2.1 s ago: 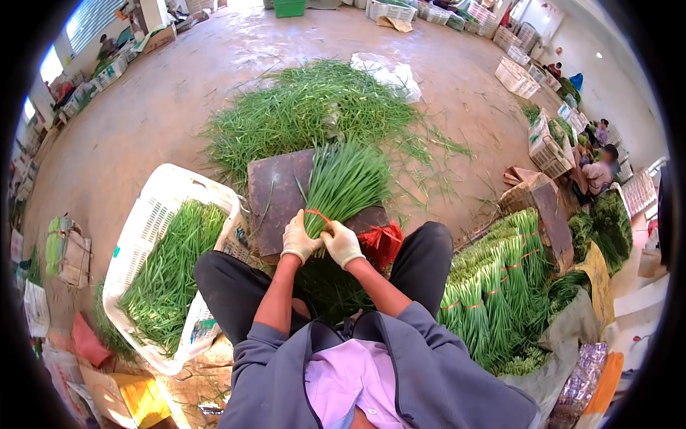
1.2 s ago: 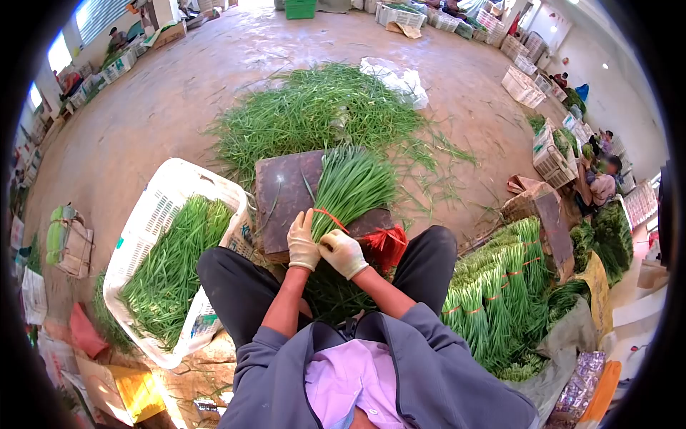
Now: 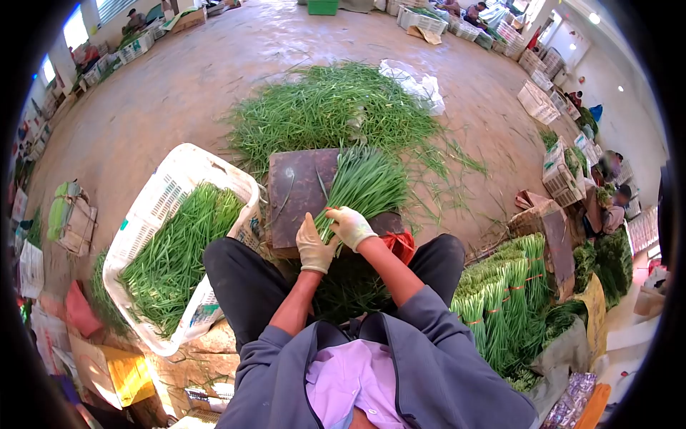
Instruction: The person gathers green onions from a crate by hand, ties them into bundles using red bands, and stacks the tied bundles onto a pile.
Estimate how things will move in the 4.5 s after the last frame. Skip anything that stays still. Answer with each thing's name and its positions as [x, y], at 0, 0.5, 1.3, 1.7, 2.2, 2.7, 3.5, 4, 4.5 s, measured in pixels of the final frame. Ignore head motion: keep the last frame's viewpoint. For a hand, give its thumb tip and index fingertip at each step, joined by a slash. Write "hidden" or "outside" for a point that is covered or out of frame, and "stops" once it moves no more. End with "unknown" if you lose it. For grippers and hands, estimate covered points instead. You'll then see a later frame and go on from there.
red band: [331, 210] [331, 210] [344, 216] [344, 216] [344, 216] [340, 213] [348, 211] [347, 215] hidden
left hand: [338, 236]/[306, 213] [313, 229]/[313, 217] [304, 224]/[301, 212] [315, 231]/[315, 227] [291, 255]/[290, 241] [343, 233]/[314, 204] [333, 224]/[331, 215] [339, 229]/[334, 216] [341, 230]/[337, 219]
right hand: [331, 225]/[328, 216] [333, 227]/[328, 221] [359, 283]/[355, 265] [349, 273]/[346, 262] [355, 250]/[355, 246] [354, 216]/[355, 223] [365, 205]/[365, 211] [337, 191]/[341, 193] [337, 213]/[342, 209]

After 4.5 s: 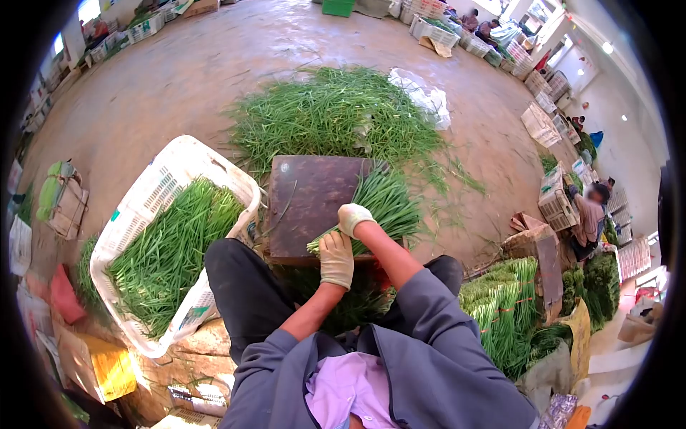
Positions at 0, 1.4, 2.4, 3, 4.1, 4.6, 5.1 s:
tied bundle of green onions: [375, 210] [354, 212] [363, 203] [357, 199] [343, 209] [336, 202] [342, 199]
red band: hidden [338, 230] [352, 213] [343, 229] [327, 231] [329, 223] [328, 242]
left hand: [343, 245]/[340, 232] [333, 250]/[335, 243] [351, 251]/[330, 220] [334, 244]/[324, 236] [331, 237]/[332, 234] [324, 229]/[335, 227] [344, 256]/[339, 226]
right hand: [340, 226]/[344, 221] [357, 238]/[358, 236] [348, 210]/[343, 219] [358, 222]/[365, 235] [341, 237]/[339, 239] [357, 237]/[360, 229] [337, 236]/[341, 223]

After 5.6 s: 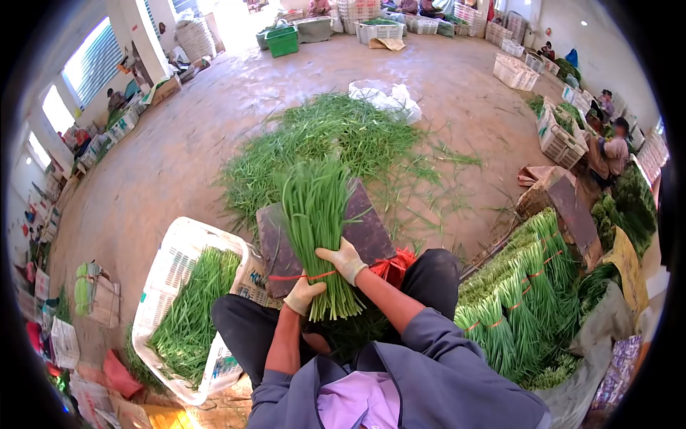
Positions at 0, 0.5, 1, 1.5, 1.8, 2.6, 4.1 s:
tied bundle of green onions: [320, 236] [295, 256] [303, 256] [307, 258] [308, 262] [318, 265] [291, 278]
red band: [320, 276] [322, 301] [325, 311] [321, 314] [322, 319] [319, 320] [311, 295]
left hand: [324, 285]/[325, 262] [294, 266]/[294, 252] [301, 274]/[301, 259] [311, 278]/[305, 263] [313, 283]/[307, 267] [319, 283]/[313, 269] [290, 268]/[292, 258]
right hand: [318, 251]/[320, 236] [320, 285]/[328, 251] [341, 211]/[341, 216] [317, 239]/[315, 234] [309, 238]/[303, 228] [285, 258]/[280, 250] [310, 305]/[313, 285]

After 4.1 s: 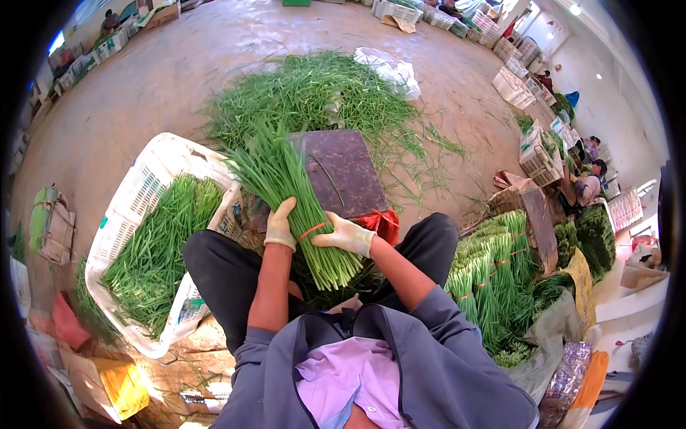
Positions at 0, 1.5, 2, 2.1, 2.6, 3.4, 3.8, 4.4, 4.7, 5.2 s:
tied bundle of green onions: [294, 209] [316, 177] [315, 179] [316, 179] [309, 177] [301, 173] stops
red band: [312, 231] [323, 193] [319, 193] [320, 192] [313, 191] stops
left hand: [293, 199]/[294, 189] [324, 223]/[315, 209] [319, 225]/[317, 211] [320, 224]/[320, 209] [321, 219]/[314, 208] [306, 212]/[311, 207] [308, 215]/[292, 213] [313, 221]/[295, 213] [314, 220]/[297, 215] [327, 228]/[292, 209]
right hand: [316, 240]/[317, 220] [331, 213]/[332, 210] [346, 192]/[349, 194] [340, 195]/[351, 193] [326, 199]/[329, 198] [330, 190]/[334, 184] [326, 216]/[323, 212] [323, 190]/[320, 190] [337, 225]/[339, 232] [299, 208]/[314, 199]

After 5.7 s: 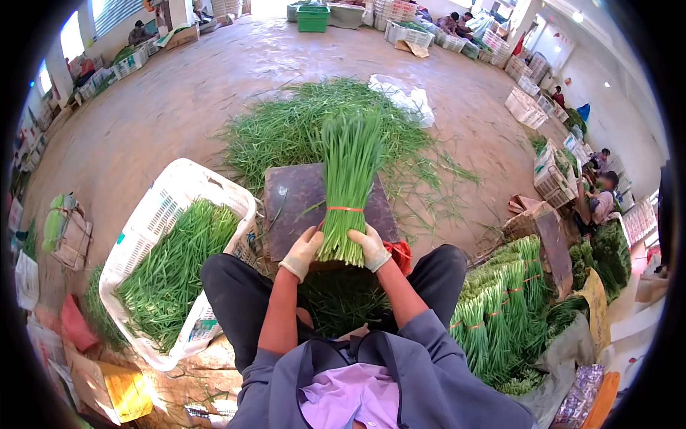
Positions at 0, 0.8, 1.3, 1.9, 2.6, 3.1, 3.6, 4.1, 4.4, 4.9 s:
tied bundle of green onions: [347, 188] [371, 151] [377, 191] [369, 201] [505, 219] [536, 347] [561, 303] [555, 270] hidden hidden
red band: [344, 209] [337, 211] hidden hidden [447, 240] [527, 326] [558, 284] hidden hidden hidden
left hand: [320, 232]/[313, 226] [341, 232]/[326, 186] [337, 240]/[328, 217] [334, 237]/[326, 213] [426, 256]/[449, 216] [418, 261]/[433, 217] [382, 256]/[387, 218] [353, 248]/[352, 207] [246, 250]/[231, 230] [154, 271]/[147, 264]
right hand: [349, 231]/[344, 219] [343, 239]/[339, 212] [347, 252]/[344, 228] [337, 252]/[337, 225] [459, 260]/[468, 232] [526, 337]/[528, 329] [571, 274]/[560, 273] [453, 288]/[448, 285] [449, 276]/[442, 270] [466, 229]/[461, 224]

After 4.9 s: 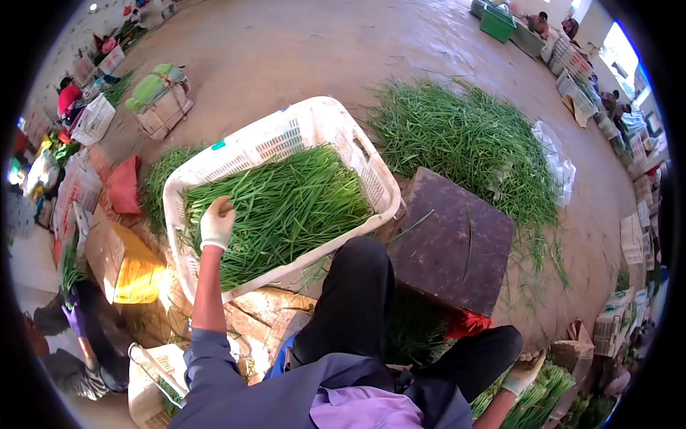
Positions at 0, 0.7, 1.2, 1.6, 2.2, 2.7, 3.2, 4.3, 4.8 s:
loose bunch of green onions: hidden hidden [323, 196] [320, 179] [298, 170] [297, 170] [300, 171] [300, 171] [337, 183]
left hand: [240, 206]/[236, 193] [312, 186]/[310, 176] [335, 212]/[320, 176] [320, 196]/[313, 179] [307, 195]/[297, 170] [302, 186]/[298, 164] [303, 184]/[303, 169] [306, 184]/[304, 168] [279, 171]/[272, 159]
right hand: [543, 353]/[543, 343] [547, 354]/[546, 349] [548, 348]/[546, 345] [529, 302]/[530, 296] [293, 167]/[309, 141] [300, 174]/[300, 157] [302, 176]/[304, 159] [309, 173]/[311, 161] [405, 171]/[411, 160]

